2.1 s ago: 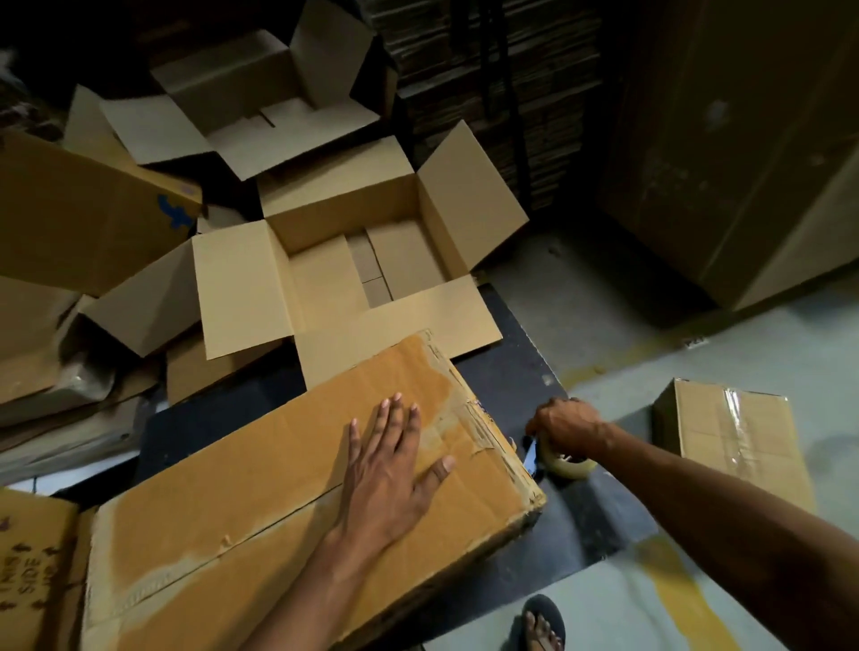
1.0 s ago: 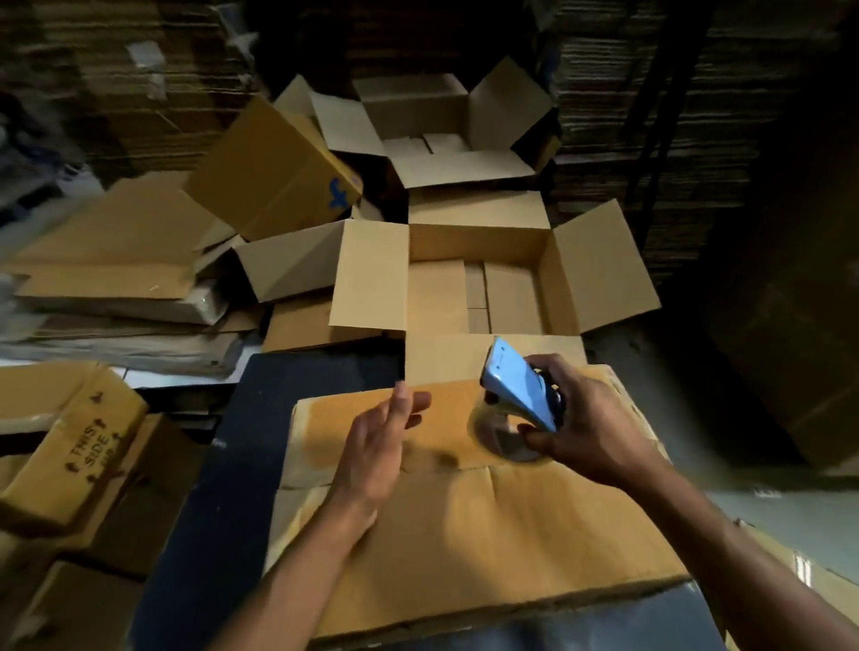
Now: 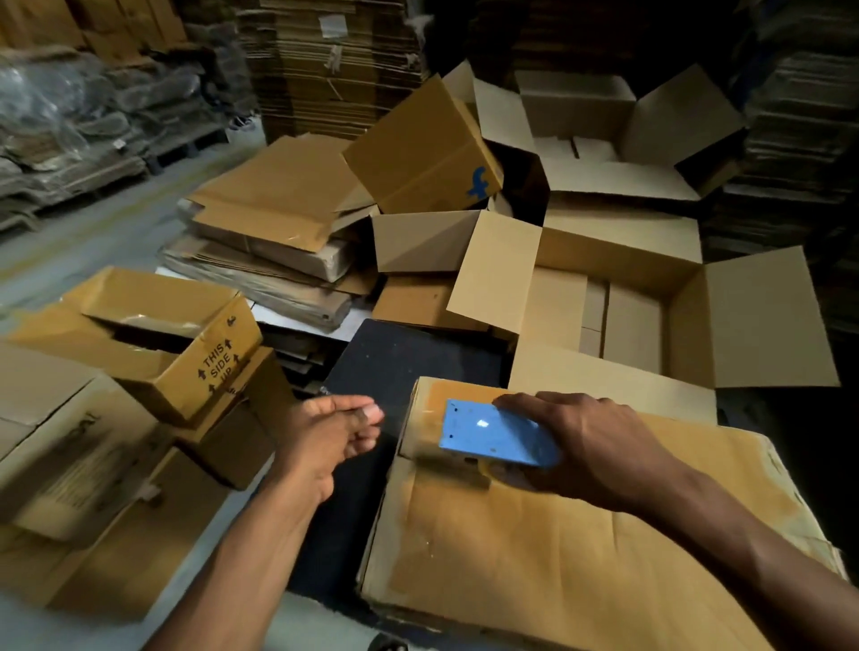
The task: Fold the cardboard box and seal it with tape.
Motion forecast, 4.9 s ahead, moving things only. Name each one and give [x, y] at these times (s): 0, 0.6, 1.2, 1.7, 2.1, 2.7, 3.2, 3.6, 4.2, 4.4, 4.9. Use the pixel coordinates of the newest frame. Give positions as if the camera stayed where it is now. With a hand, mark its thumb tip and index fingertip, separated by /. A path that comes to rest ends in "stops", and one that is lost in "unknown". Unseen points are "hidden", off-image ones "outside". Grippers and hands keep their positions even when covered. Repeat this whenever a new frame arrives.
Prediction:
worn orange-brown cardboard box: [591, 517] [591, 517] [550, 503] [518, 501] [548, 518] [591, 519] [612, 523] [616, 523] [621, 525] [623, 523] [610, 519]
blue tape dispenser with clear tape roll: [497, 440] [493, 470] [469, 475] [458, 476] [473, 475] [581, 498] [574, 498] [575, 499] [603, 505] [671, 514] [658, 520]
left hand: [374, 418]/[371, 410] [362, 453]/[357, 444] [390, 463]/[382, 463] [393, 456]/[388, 422] [440, 508]/[435, 440] [460, 531]/[440, 446] [511, 556]/[478, 449] [523, 557]/[492, 471] [556, 556]/[537, 483] [563, 561]/[540, 483] [667, 607]/[608, 495]
right hand: [502, 472]/[493, 393] [502, 480]/[481, 417] [482, 485]/[465, 438] [475, 498]/[440, 430] [486, 492]/[451, 444] [599, 504]/[549, 459] [585, 498]/[544, 460] [584, 497]/[546, 460] [623, 503]/[571, 468] [688, 521]/[631, 474] [689, 515]/[639, 487]

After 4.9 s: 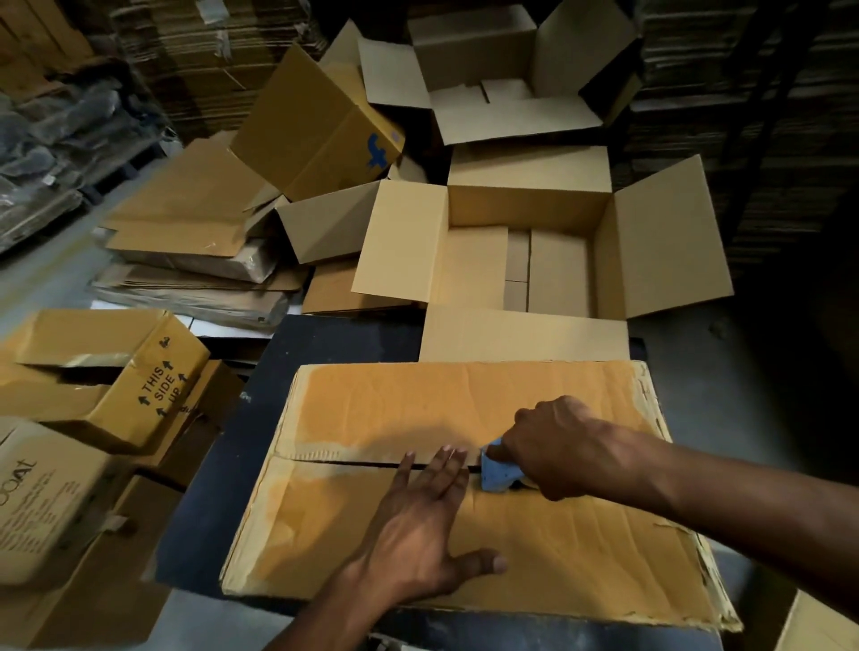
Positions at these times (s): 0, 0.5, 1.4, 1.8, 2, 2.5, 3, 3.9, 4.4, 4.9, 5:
worn orange-brown cardboard box: [470, 477] [478, 479] [469, 476] [466, 477] [472, 473] [389, 469] [388, 468] [383, 470] [440, 461] [482, 453] [482, 451]
blue tape dispenser with clear tape roll: [507, 470] [512, 469] [627, 467] [641, 472] [648, 472] [553, 473] [629, 466] [688, 482] [696, 530] [681, 524] [684, 529]
left hand: [505, 554]/[470, 452] [404, 512]/[363, 487] [528, 547]/[482, 452] [570, 560]/[530, 455] [618, 565]/[564, 455] [484, 548]/[473, 455] [532, 529]/[488, 437] [622, 525]/[611, 451] [632, 534]/[601, 469] [608, 435]/[594, 397] [604, 436]/[590, 399]
right hand: [533, 459]/[493, 440] [533, 462]/[494, 440] [641, 470]/[614, 444] [653, 476]/[624, 446] [650, 476]/[624, 441] [544, 464]/[527, 440] [625, 471]/[572, 431] [684, 490]/[633, 455] [678, 523]/[658, 503] [637, 491]/[651, 492] [640, 480]/[655, 485]

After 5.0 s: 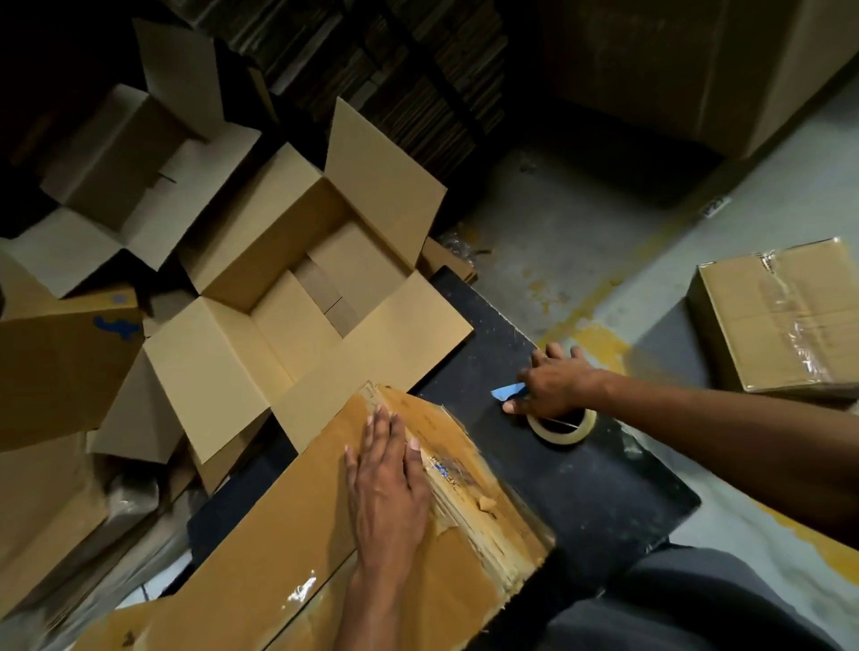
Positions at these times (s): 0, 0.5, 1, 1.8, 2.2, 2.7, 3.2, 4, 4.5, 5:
worn orange-brown cardboard box: [342, 550] [351, 560] [329, 586] [245, 648] [255, 649] [288, 628] [295, 646] [289, 646] [291, 638] outside
left hand: [411, 441]/[390, 411] [413, 446]/[394, 413] [409, 441]/[391, 409] outside outside outside outside outside outside [431, 628]/[344, 596]
right hand: [504, 402]/[528, 382] [439, 430]/[436, 425] [442, 403]/[435, 380] outside outside outside [227, 568]/[226, 538] [345, 532]/[389, 469] [340, 592]/[404, 527] [546, 404]/[532, 385]

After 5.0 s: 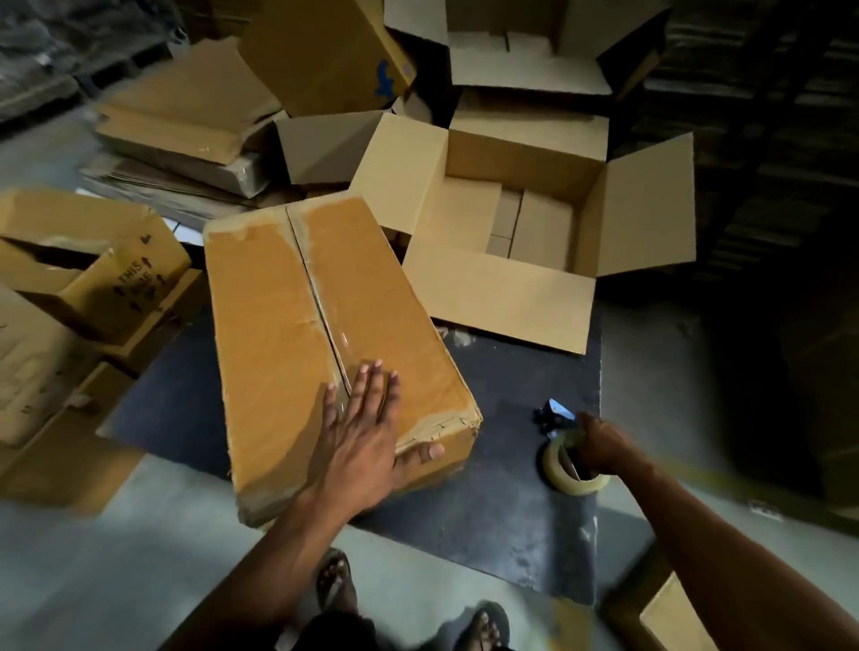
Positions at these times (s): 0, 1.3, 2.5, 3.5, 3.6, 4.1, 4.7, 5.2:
worn orange-brown cardboard box: [329, 349] [326, 360] [326, 360] [334, 363] [334, 362] [336, 360] stops
blue tape dispenser with clear tape roll: [569, 450] [362, 438] [312, 491] [311, 507] [312, 507] [418, 458] [471, 436] [529, 415]
left hand: [438, 442]/[390, 371] [328, 452]/[338, 439] [218, 515]/[229, 541] [323, 535]/[286, 477] [295, 525]/[285, 481] [290, 517]/[290, 478] [399, 517]/[373, 448] [456, 516]/[427, 430]
right hand: [578, 447]/[580, 429] [389, 466]/[346, 381] [331, 478]/[269, 465] [362, 483]/[319, 481] [362, 485]/[319, 480] [444, 436]/[397, 440] [492, 419]/[441, 427] [546, 404]/[492, 409]

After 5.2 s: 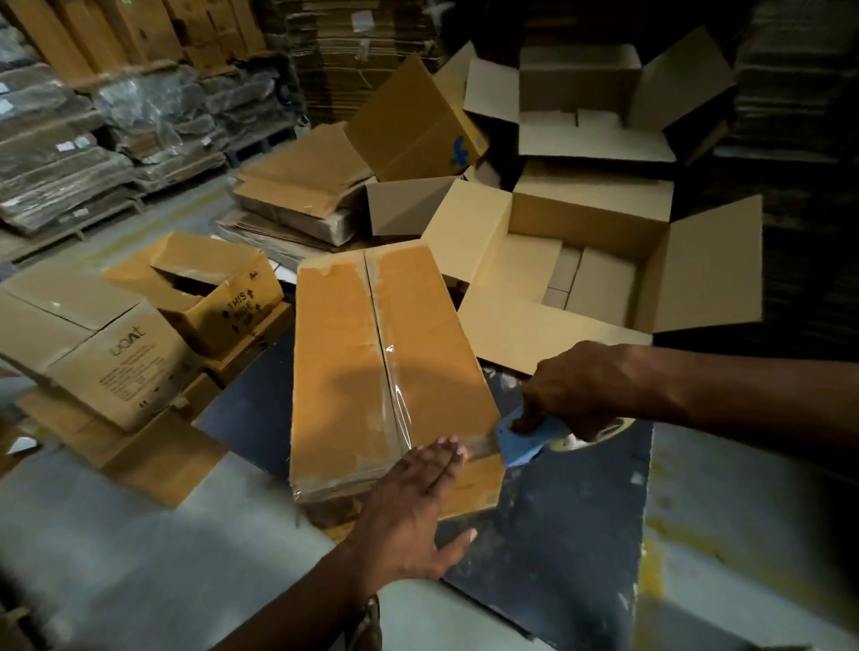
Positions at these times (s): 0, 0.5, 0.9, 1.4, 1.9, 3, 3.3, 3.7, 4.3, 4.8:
worn orange-brown cardboard box: [389, 383] [394, 383] [399, 384] [409, 380] [416, 379] [381, 369] [393, 382] [407, 382] [394, 388] [408, 392]
blue tape dispenser with clear tape roll: [544, 435] [595, 440] [562, 454] [564, 473] [588, 509] [597, 495] stops
left hand: [474, 532]/[456, 448] [484, 529]/[465, 454] [522, 498]/[507, 441] [528, 496]/[512, 441] [556, 444]/[534, 452] [532, 424]/[486, 415] [530, 427]/[486, 421] [530, 425]/[486, 421] [534, 420]/[488, 420] [549, 405]/[505, 415]
right hand: [565, 431]/[515, 432] [625, 436]/[563, 428] [582, 449]/[538, 442] [555, 461]/[545, 445] [607, 499]/[571, 480] [490, 484]/[522, 453] [437, 498]/[490, 461] [514, 493]/[500, 472] [512, 450]/[515, 443] [520, 455]/[525, 452]

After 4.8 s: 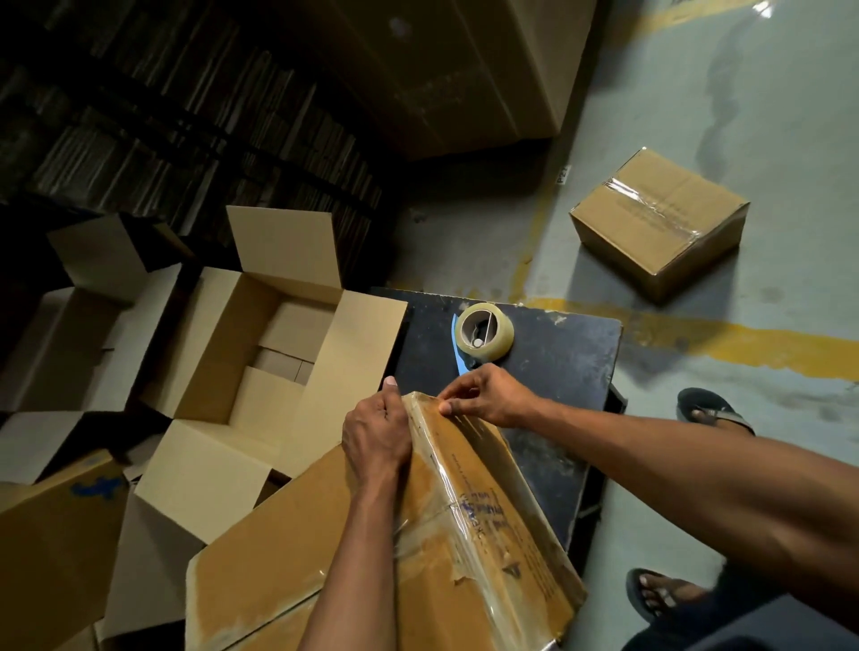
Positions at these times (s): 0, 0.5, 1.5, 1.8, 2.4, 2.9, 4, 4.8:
worn orange-brown cardboard box: [383, 550] [373, 573] [348, 605] [343, 615] [350, 616] [343, 616] [329, 633] [325, 638]
left hand: [385, 377]/[398, 424] [385, 378]/[398, 425] [491, 627]/[455, 563] outside/[473, 588] outside/[470, 570] [508, 571]/[446, 531] outside/[473, 584] [531, 642]/[462, 568]
right hand: [439, 408]/[439, 403] [452, 446]/[446, 395] [522, 571]/[473, 439] [537, 621]/[467, 494] [524, 573]/[483, 480] [522, 613]/[494, 492] [558, 639]/[511, 542] [544, 621]/[488, 525]

